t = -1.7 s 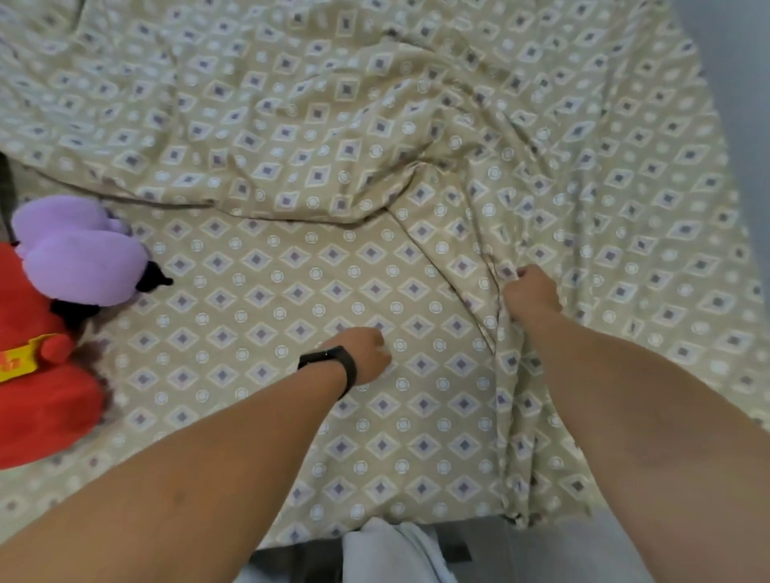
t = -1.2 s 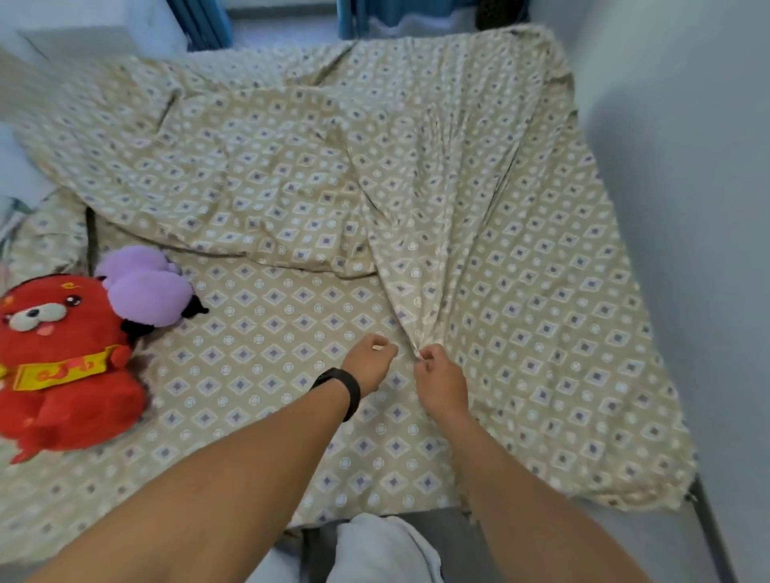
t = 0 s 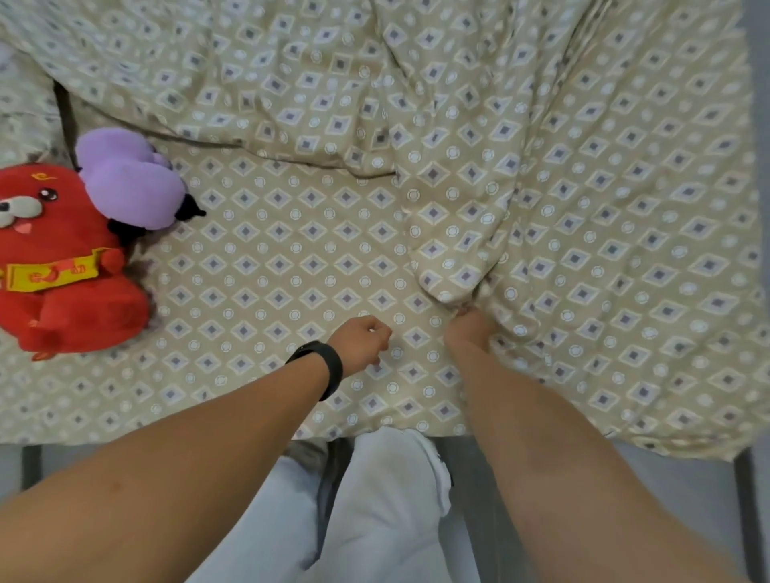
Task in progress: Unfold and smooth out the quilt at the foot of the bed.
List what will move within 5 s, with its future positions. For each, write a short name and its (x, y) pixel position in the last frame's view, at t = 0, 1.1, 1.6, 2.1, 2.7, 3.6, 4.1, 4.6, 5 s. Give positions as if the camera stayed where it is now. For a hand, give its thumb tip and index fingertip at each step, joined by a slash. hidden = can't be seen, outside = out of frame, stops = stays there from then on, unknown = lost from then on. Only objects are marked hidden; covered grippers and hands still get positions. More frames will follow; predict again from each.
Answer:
beige diamond-patterned quilt: (445, 120) (445, 39) (367, 54) (259, 57) outside (276, 61) (268, 21) hidden outside
left hand: (384, 329)/(390, 337) (537, 250)/(543, 250) (478, 345)/(491, 348) (364, 383)/(389, 294) (553, 339)/(550, 373) (398, 528)/(423, 357) (298, 303)/(315, 195) unknown
right hand: (464, 317)/(463, 322) (679, 394)/(686, 369) (709, 452)/(737, 385) (535, 343)/(486, 357) (688, 369)/(622, 363) (461, 415)/(412, 400) unknown

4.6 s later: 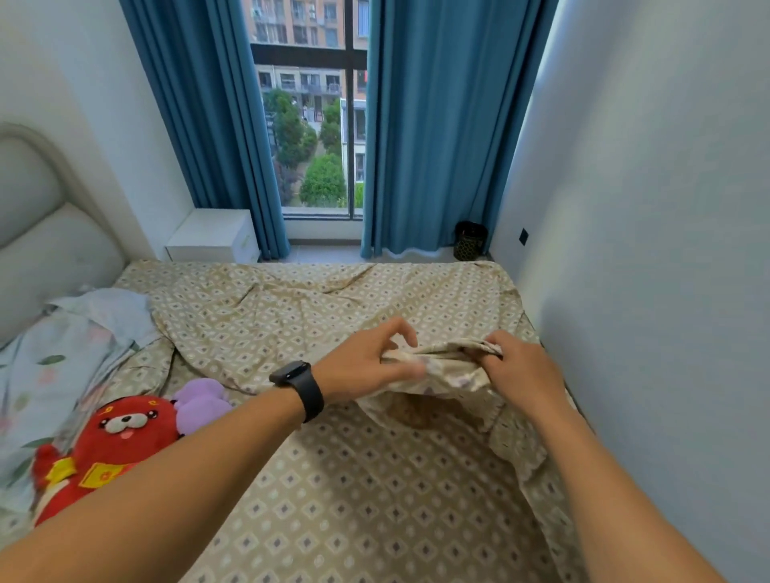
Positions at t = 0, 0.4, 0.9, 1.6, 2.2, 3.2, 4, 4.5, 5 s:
beige diamond-patterned quilt: (355, 319) (351, 327) (352, 346) (273, 340) (220, 363) (328, 394) stops
left hand: (422, 365)/(414, 350) (287, 379)/(287, 376) (315, 356)/(318, 341) outside/(6, 216) outside (386, 499)/(391, 505) (613, 507)/(613, 508) (693, 576)/(703, 578) outside
right hand: (484, 349)/(483, 348) (494, 339)/(492, 347) (340, 394)/(347, 343) (210, 392)/(208, 377) (100, 515)/(109, 509) (415, 487)/(415, 472) (636, 475)/(617, 461) (756, 537)/(724, 515) outside

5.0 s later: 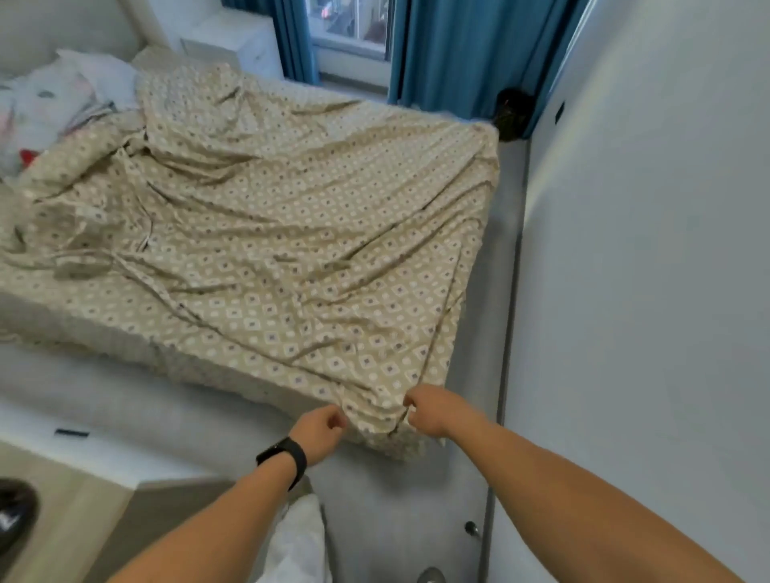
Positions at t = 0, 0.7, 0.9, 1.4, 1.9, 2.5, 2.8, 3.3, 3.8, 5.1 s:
beige diamond-patterned quilt: (283, 216) (283, 216) (283, 216) (318, 359) (306, 394) (308, 385) (312, 392) (314, 408) (312, 405) (301, 397)
left hand: (337, 430)/(344, 431) (348, 432)/(352, 408) (351, 397)/(351, 379) (364, 402)/(360, 402) (379, 461)/(378, 453) (371, 421)/(370, 425) (394, 434)/(387, 439) (404, 467)/(418, 471) (393, 448)/(382, 452) (392, 446)/(391, 426)
right hand: (415, 413)/(407, 400) (380, 406)/(380, 390) (368, 383)/(368, 367) (371, 431)/(383, 400) (393, 438)/(398, 430) (418, 432)/(421, 432) (400, 437)/(397, 431) (467, 459)/(467, 456) (393, 468)/(393, 449) (416, 453)/(421, 457)

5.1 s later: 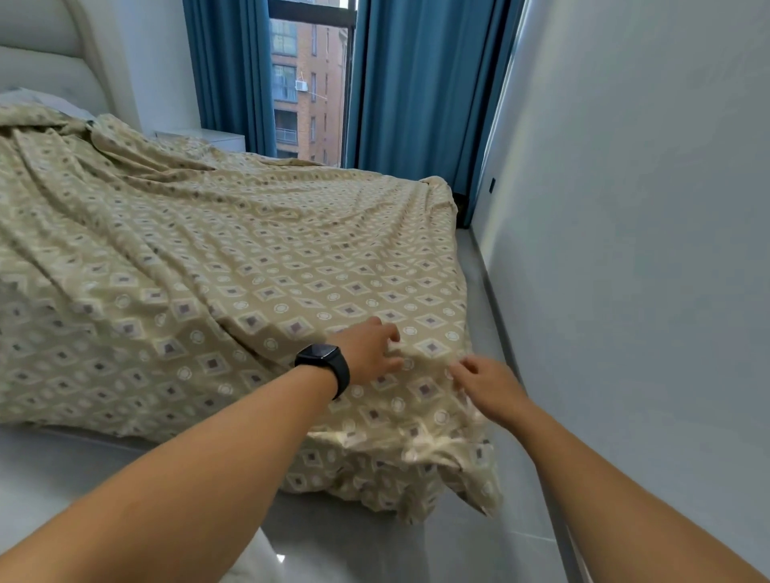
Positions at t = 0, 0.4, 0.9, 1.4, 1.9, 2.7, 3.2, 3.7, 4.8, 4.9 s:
beige diamond-patterned quilt: (247, 252) (262, 244) (261, 247) (266, 248) (259, 247) (230, 254) (236, 256) (242, 255) (270, 258) (271, 259)
left hand: (404, 359)/(396, 338) (390, 341)/(394, 345) (407, 341)/(406, 346) (412, 360)/(412, 365) (335, 341)/(315, 305) (213, 319)/(222, 324) (209, 336)/(185, 329) (363, 337)/(366, 338) (390, 372)/(385, 371) (393, 367)/(384, 368)
right hand: (447, 364)/(454, 383) (453, 366)/(458, 375) (492, 375)/(492, 380) (493, 393)/(491, 398) (409, 372)/(417, 353) (343, 345)/(331, 343) (344, 358)/(337, 342) (437, 369)/(446, 364) (465, 399)/(478, 414) (467, 400)/(480, 404)

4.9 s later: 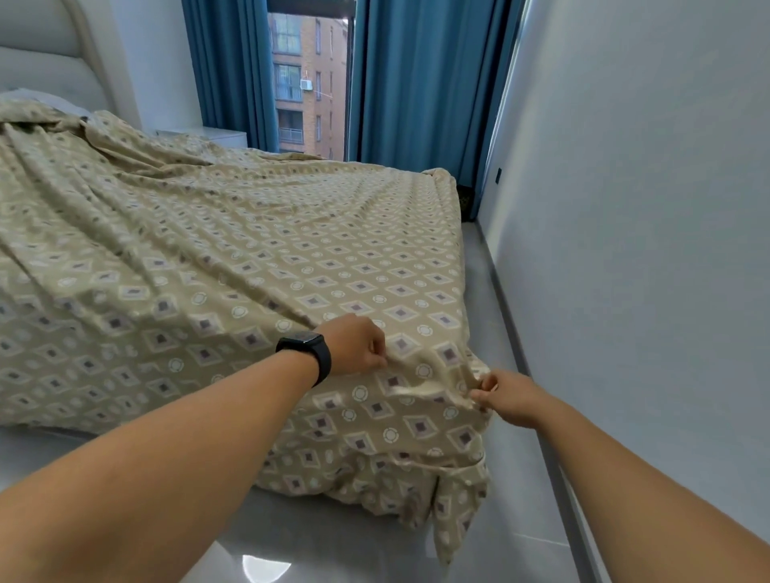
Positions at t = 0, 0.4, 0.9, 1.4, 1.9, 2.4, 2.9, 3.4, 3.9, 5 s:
beige diamond-patterned quilt: (253, 246) (253, 244) (258, 247) (253, 245) (255, 248) (207, 244) (166, 244) (143, 252) (154, 249) (251, 234)
left hand: (386, 361)/(376, 361) (376, 437)/(381, 383) (394, 435)/(392, 432) (405, 341)/(412, 318) (357, 340)/(362, 340) (143, 314)/(122, 321) (66, 303)/(57, 322) (58, 333)/outside (109, 290)/(125, 301) (424, 340)/(412, 336)
right hand: (466, 395)/(482, 400) (470, 387)/(473, 400) (470, 427)/(482, 435) (445, 364)/(467, 378) (473, 381)/(476, 385) (255, 350)/(270, 345) (212, 311)/(204, 311) (165, 343)/(166, 336) (243, 313)/(239, 320) (453, 342)/(452, 359)

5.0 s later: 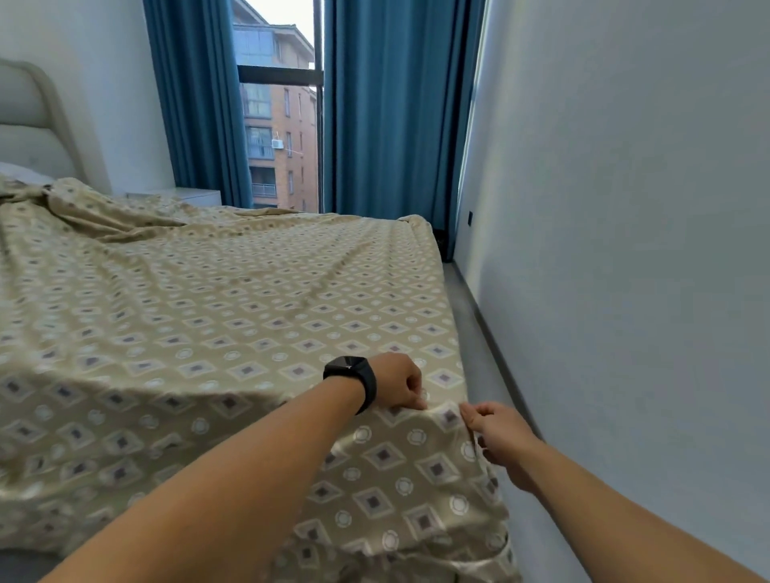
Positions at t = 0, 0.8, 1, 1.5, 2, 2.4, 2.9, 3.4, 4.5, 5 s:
beige diamond-patterned quilt: (229, 301) (230, 307) (234, 310) (180, 318) (170, 322) (228, 298) stops
left hand: (427, 403)/(413, 399) (388, 384)/(378, 348) (383, 387)/(375, 354) (233, 417)/(243, 363) (304, 368)/(293, 367) (347, 362)/(351, 338) (353, 375)/(347, 341) (367, 290)/(389, 288) outside (374, 17)/(377, 37)
right hand: (459, 403)/(460, 422) (491, 401)/(495, 417) (434, 388)/(433, 369) (336, 428)/(324, 403) (331, 387)/(346, 383) (356, 371)/(362, 349) (367, 376)/(379, 349) (467, 269)/(462, 297) outside (371, 22)/(361, 44)

